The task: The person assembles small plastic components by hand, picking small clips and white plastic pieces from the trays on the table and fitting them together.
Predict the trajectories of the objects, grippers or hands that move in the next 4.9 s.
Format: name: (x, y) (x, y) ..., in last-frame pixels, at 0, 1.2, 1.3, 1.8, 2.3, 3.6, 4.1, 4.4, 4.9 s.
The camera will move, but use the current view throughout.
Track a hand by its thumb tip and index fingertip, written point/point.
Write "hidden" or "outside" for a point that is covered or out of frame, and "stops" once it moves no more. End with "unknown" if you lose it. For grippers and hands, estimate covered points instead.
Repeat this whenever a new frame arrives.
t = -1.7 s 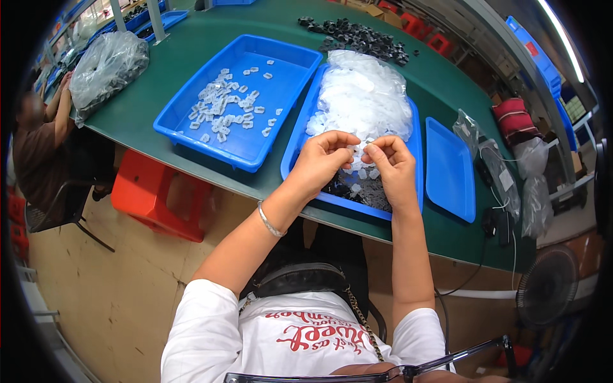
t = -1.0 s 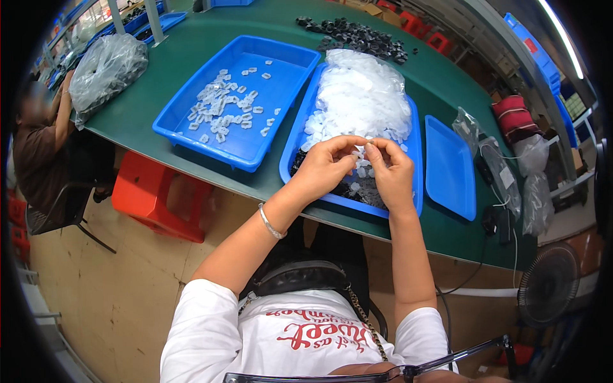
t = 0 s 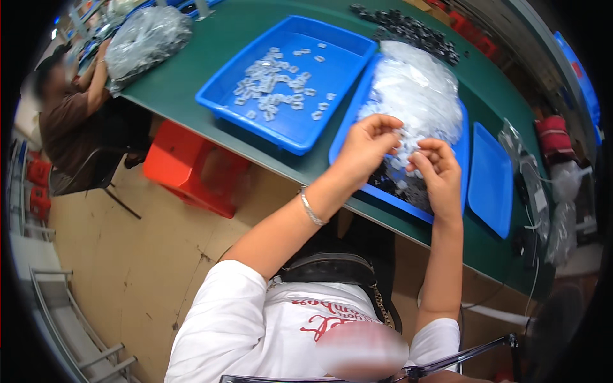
small translucent white plastic piece: (397, 133) (408, 148) (407, 149) (408, 151) (408, 150) (303, 52) hidden hidden hidden
left hand: (400, 134)/(401, 125) (403, 148)/(406, 141) (403, 150)/(407, 142) (403, 152)/(408, 144) (402, 150)/(405, 142) (296, 60)/(298, 49) (365, 150)/(367, 144) (366, 146)/(365, 145) (388, 136)/(387, 131)
right hand: (418, 154)/(418, 147) (410, 156)/(414, 147) (412, 157)/(414, 149) (411, 158)/(413, 153) (411, 156)/(412, 152) (390, 176)/(392, 169) (384, 184)/(386, 178) (387, 180)/(388, 177) (391, 176)/(390, 173)

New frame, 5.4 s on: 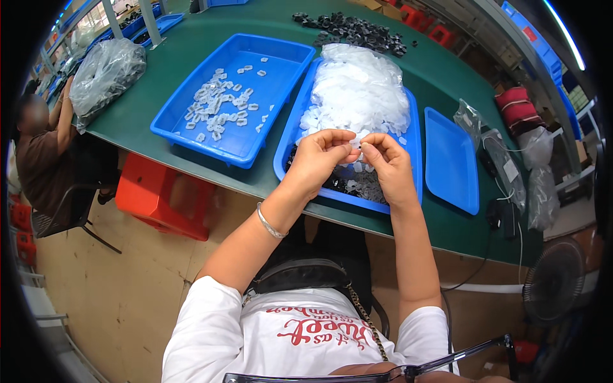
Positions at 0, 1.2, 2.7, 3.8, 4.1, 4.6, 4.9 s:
small translucent white plastic piece: (355, 143) (355, 138) (343, 150) (356, 149) stops
left hand: (349, 145)/(353, 136) (353, 140)/(353, 135) (339, 153)/(340, 146) (356, 152)/(352, 145) (347, 143)/(347, 137) stops
right hand: (364, 147)/(361, 144) (360, 141)/(360, 135) (347, 157)/(347, 147) (372, 154)/(372, 155) (365, 147)/(362, 146) (367, 152)/(362, 147) (373, 146)/(368, 141)

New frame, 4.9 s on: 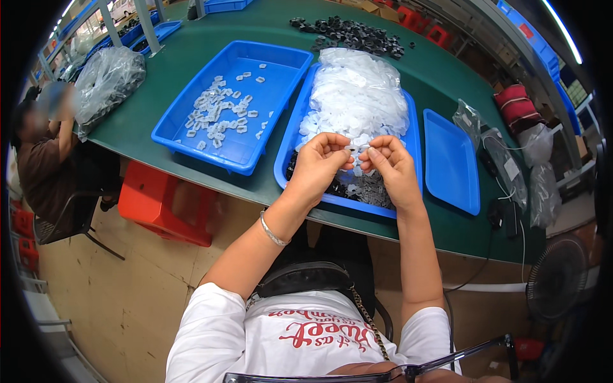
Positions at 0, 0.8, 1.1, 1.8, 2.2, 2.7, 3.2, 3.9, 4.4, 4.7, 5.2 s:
small translucent white plastic piece: (352, 151) (361, 154) (360, 155) (357, 150) (346, 140) hidden hidden hidden hidden hidden hidden
left hand: (349, 152)/(349, 143) (356, 158)/(354, 151) (357, 160)/(356, 144) (355, 154)/(353, 141) (340, 145)/(340, 136) (238, 105)/(235, 91) (333, 148)/(334, 144) (347, 157)/(346, 146) (350, 160)/(351, 149) (349, 157)/(350, 148) (350, 153)/(351, 145)
right hand: (371, 150)/(366, 146) (368, 154)/(366, 154) (368, 152)/(366, 153) (364, 151)/(361, 149) (362, 156)/(358, 154) (336, 192)/(339, 186) (337, 189)/(340, 183) (360, 161)/(357, 155) (363, 154)/(362, 147) (364, 154)/(360, 146) (357, 155)/(356, 147)

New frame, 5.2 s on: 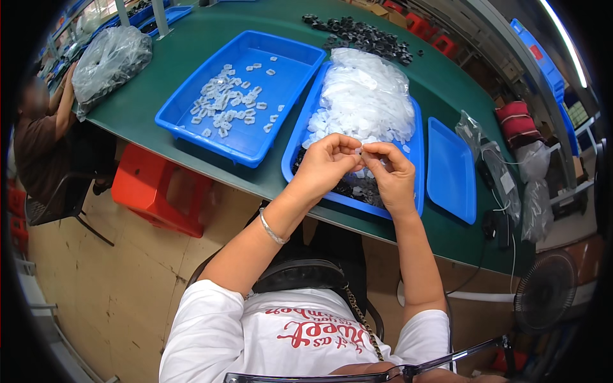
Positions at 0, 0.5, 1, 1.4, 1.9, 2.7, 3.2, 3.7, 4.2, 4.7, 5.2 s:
left hand: (359, 154)/(360, 146) (359, 152)/(358, 146) (363, 156)/(363, 149) (351, 150)/(348, 142) (356, 149)/(355, 144) (352, 141)/(350, 138) unknown
right hand: (365, 157)/(365, 148) (365, 158)/(366, 146) (369, 158)/(367, 146) (378, 149)/(376, 138) (373, 160)/(374, 156) (347, 180)/(349, 172) (349, 179)/(350, 172) (367, 160)/(366, 159) (375, 159)/(373, 158) stops

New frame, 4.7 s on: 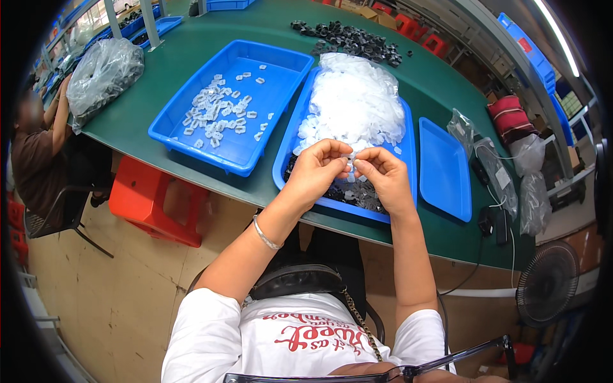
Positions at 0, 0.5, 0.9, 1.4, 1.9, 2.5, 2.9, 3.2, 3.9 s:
left hand: (346, 160)/(351, 151) (348, 164)/(353, 149) (350, 164)/(351, 148) (345, 159)/(347, 145) (345, 158)/(348, 145) (344, 158)/(348, 146) (345, 159)/(348, 147) (346, 160)/(347, 149) (326, 152)/(327, 141)
right hand: (359, 163)/(358, 158) (361, 162)/(363, 158) (359, 165)/(360, 163) (361, 162)/(359, 161) (360, 161)/(359, 159) (359, 162)/(359, 160) (360, 162)/(360, 162) (358, 165)/(358, 161) (339, 196)/(343, 192)

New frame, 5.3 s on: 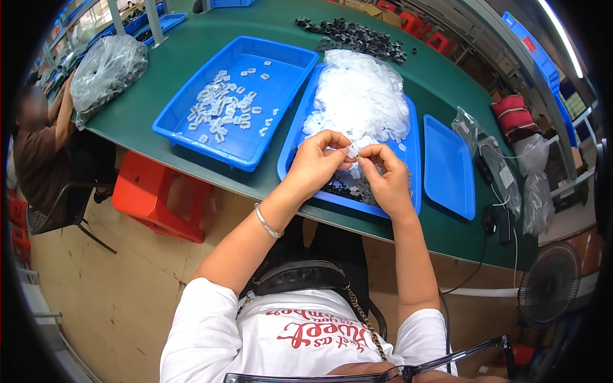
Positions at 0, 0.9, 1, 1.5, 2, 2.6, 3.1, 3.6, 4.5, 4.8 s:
small translucent white plastic piece: (351, 151) (357, 152) (357, 153) (359, 156) (353, 155) (358, 157) (350, 153) (352, 156) (365, 156) (359, 152)
left hand: (346, 150)/(352, 143) (350, 153)/(353, 149) (350, 153)/(352, 149) (355, 162)/(357, 156) (354, 155)/(355, 150) (355, 157)/(357, 152) (350, 155)/(351, 147) (354, 159)/(355, 152) (362, 164)/(363, 162) (359, 155)/(360, 158)
right hand: (362, 160)/(363, 155) (359, 161)/(367, 154) (359, 161)/(367, 154) (362, 164)/(369, 150) (380, 176)/(383, 170) (385, 176)/(389, 174) (378, 182)/(382, 180) (374, 183)/(377, 182) (371, 155)/(367, 148) (364, 157)/(359, 150)

